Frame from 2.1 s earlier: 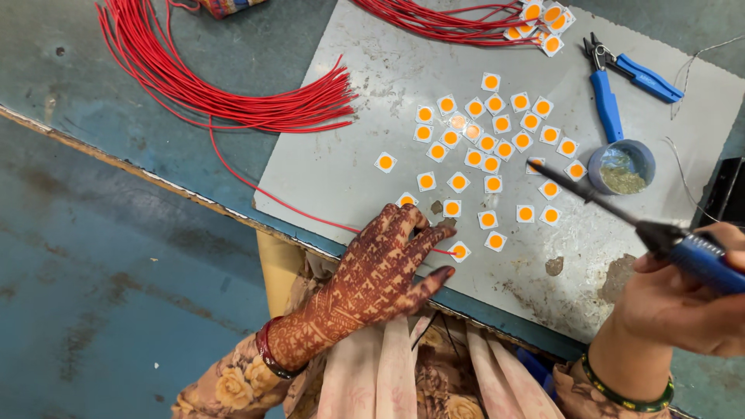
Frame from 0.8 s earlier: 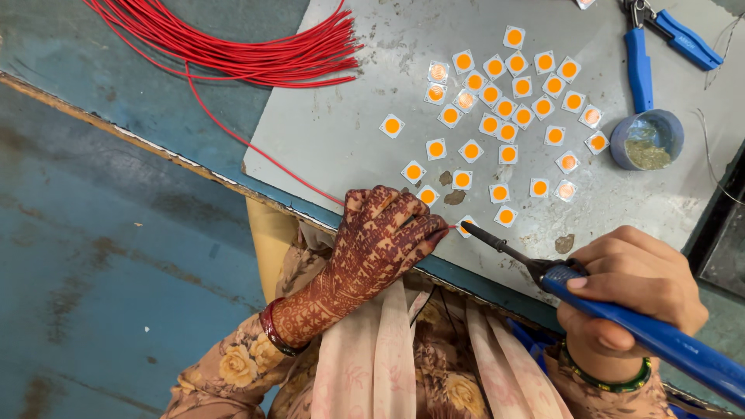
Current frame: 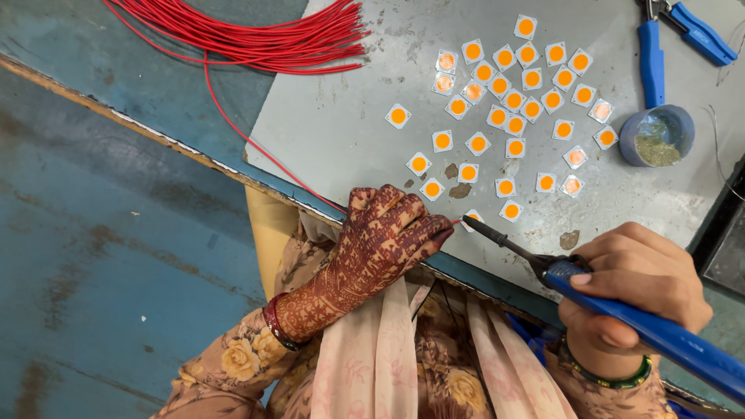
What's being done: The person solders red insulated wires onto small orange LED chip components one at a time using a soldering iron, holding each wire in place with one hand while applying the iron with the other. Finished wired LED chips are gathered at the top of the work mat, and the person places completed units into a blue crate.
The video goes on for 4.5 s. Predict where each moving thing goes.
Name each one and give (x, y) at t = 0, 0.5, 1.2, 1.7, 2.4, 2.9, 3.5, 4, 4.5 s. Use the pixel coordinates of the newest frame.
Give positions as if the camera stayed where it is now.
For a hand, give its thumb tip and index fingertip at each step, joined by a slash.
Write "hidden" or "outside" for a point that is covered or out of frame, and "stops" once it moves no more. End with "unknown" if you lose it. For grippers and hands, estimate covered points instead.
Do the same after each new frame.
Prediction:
blue-handled soldering iron: (567, 277) (566, 277) (562, 281) (577, 280) (557, 280) (543, 287) (650, 282) (657, 265) (644, 248)
orange LED chip: (471, 220) (471, 220) (471, 220) (471, 220) (471, 220) (471, 220) (469, 223) (474, 236) (474, 236)
left hand: (440, 235)/(442, 224) (440, 236)/(444, 224) (441, 235)/(442, 225) (444, 231)/(444, 223) (444, 234)/(447, 221) (444, 233)/(444, 219) (441, 227)/(440, 216) (402, 192)/(400, 164) (342, 99)/(332, 75)
right hand: (612, 330)/(603, 266) (612, 327)/(603, 268) (607, 332)/(598, 270) (638, 337)/(632, 274) (600, 326)/(599, 268) (570, 322)/(572, 274) (730, 346)/(681, 304) (698, 298)/(730, 315) (701, 308)/(670, 256)

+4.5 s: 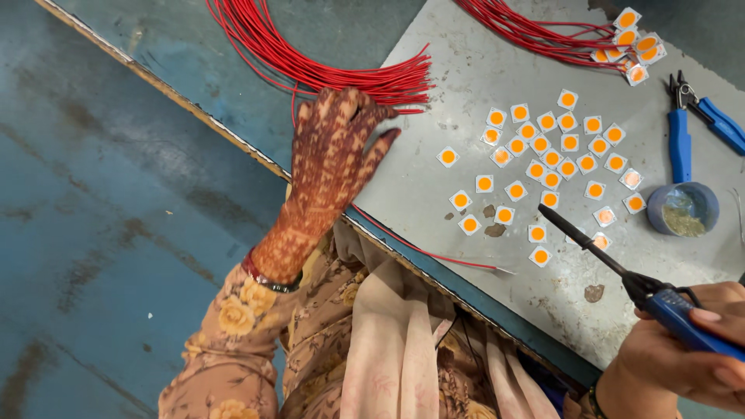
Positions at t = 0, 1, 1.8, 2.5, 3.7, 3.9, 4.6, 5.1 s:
blue-handled soldering iron: (673, 310) (659, 309) (564, 274) (560, 275) (588, 282) (581, 278) (693, 290) (673, 296)
red insulated wire: (285, 88) (331, 137) (331, 142) (332, 143) (323, 143) (325, 142) (331, 141) (331, 141)
orange LED chip: (470, 225) (470, 225) (470, 225) (470, 225) (469, 225) (470, 225) (475, 252) (475, 252)
left hand: (394, 137)/(389, 116) (433, 238)/(442, 221) (436, 236)/(447, 223) (436, 236)/(446, 225) (443, 232)/(448, 221) (445, 230)/(447, 221) (421, 170)/(419, 138) (391, 114)/(387, 94)
right hand: (733, 375)/(699, 322) outside/(730, 330) (607, 308)/(610, 266) (601, 308)/(605, 267) (608, 307)/(613, 269) (648, 318)/(647, 280) outside/(704, 304) outside/(722, 319)

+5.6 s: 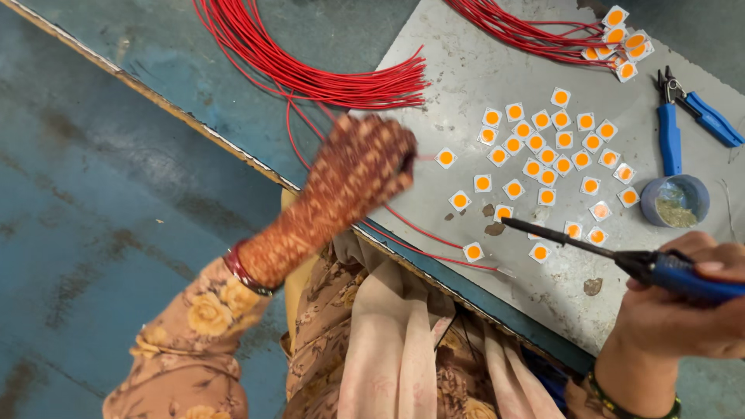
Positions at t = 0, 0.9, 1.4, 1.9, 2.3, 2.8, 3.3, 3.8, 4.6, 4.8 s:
blue-handled soldering iron: (673, 272) (548, 233) (545, 233) (525, 231) (555, 227) (541, 228) (538, 227) (536, 229) (557, 228) (548, 226)
red insulated wire: (305, 93) (330, 132) (332, 133) stops
left hand: (408, 172)/(408, 142) (421, 214)/(442, 197) (422, 213)/(441, 196) (433, 209)/(442, 194) stops
right hand: outside/(696, 275) (585, 246)/(588, 220) (580, 244)/(585, 218) (540, 234)/(556, 217) (594, 241)/(599, 216) (575, 235)/(584, 215) (571, 234)/(582, 215) (566, 233)/(578, 217) (610, 241)/(614, 218) (587, 235)/(598, 216)

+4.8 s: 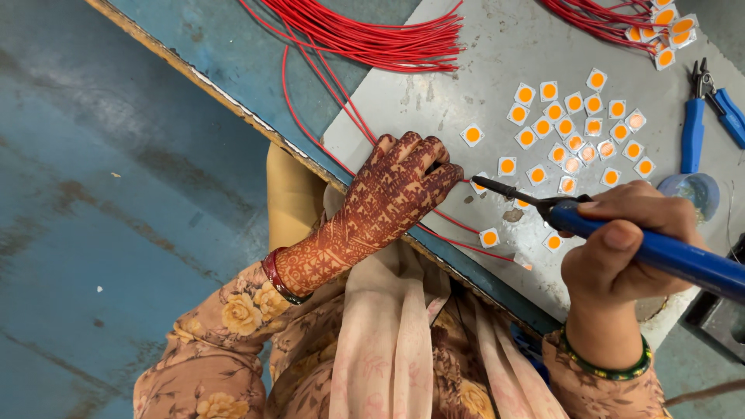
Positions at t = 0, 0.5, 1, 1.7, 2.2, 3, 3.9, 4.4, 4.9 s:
blue-handled soldering iron: (570, 218) (567, 219) (563, 217) (634, 228) outside (682, 206) (727, 236) (574, 233) (567, 227)
red insulated wire: (343, 92) (345, 93) (344, 92) (344, 91) (326, 69) (322, 62) (326, 67) (334, 79) (337, 81)
right hand: (619, 232)/(619, 211) (611, 235)/(612, 210) (608, 224)/(602, 210) (706, 244)/(665, 214) outside/(732, 229) (730, 200)/(685, 226) outside/(724, 234) (588, 254)/(608, 228) (578, 239)/(595, 221)

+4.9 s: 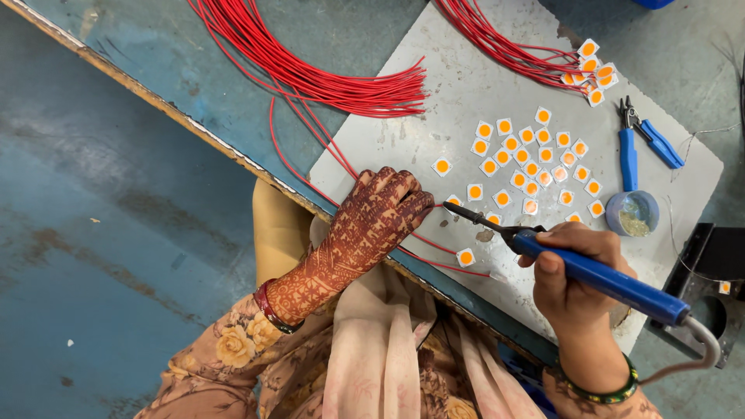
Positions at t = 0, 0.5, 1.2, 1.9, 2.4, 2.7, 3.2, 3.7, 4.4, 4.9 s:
blue-handled soldering iron: (532, 243) (513, 242) (692, 279) (535, 278) (485, 233) (458, 244) (494, 263) (474, 333) (446, 301) (456, 322)
left hand: (422, 214)/(426, 201) (421, 211)/(425, 200) (418, 213)/(424, 190) (482, 282)/(490, 260) (466, 284)/(472, 262) (461, 307)/(466, 285) (479, 317)/(493, 288) (472, 369)/(490, 341) (444, 357)/(455, 322) (449, 372)/(455, 341)
right hand: (541, 253)/(556, 237) (508, 239)/(527, 234) (735, 301)/(690, 287) (555, 273)/(540, 304) (539, 312)/(495, 314) (591, 399)/(596, 383) (601, 366)/(609, 359) (576, 362)/(588, 351) (479, 384)/(491, 382) (541, 339)/(555, 339)

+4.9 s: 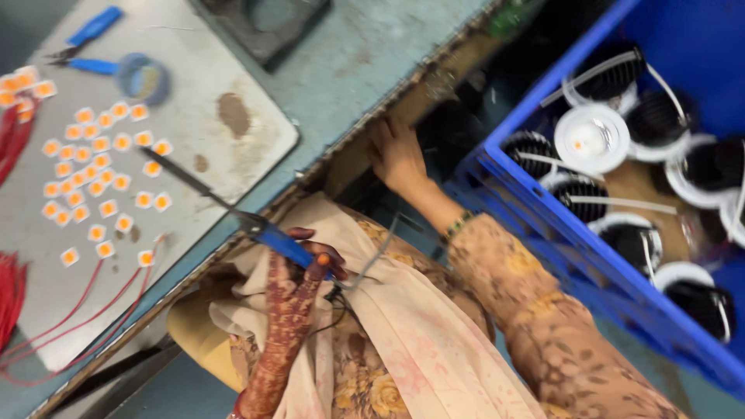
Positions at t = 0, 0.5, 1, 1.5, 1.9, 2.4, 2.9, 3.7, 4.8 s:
blue-handled soldering iron: (272, 237) (355, 214) (395, 179) hidden hidden hidden hidden hidden hidden
flat metal file: hidden hidden (498, 173) (498, 170) (480, 185) (416, 133) (482, 134) (471, 188) (420, 154)
left hand: (323, 256)/(311, 234) (365, 228)/(375, 214) (408, 189)/(396, 154) unknown
right hand: (360, 132)/(364, 116) (323, 81)/(331, 74) (508, 214)/(522, 190) (536, 247)/(545, 214) (524, 254)/(525, 225) (463, 190)/(460, 158) (502, 209)/(518, 165) (504, 246)/(506, 221) (450, 202)/(443, 180)

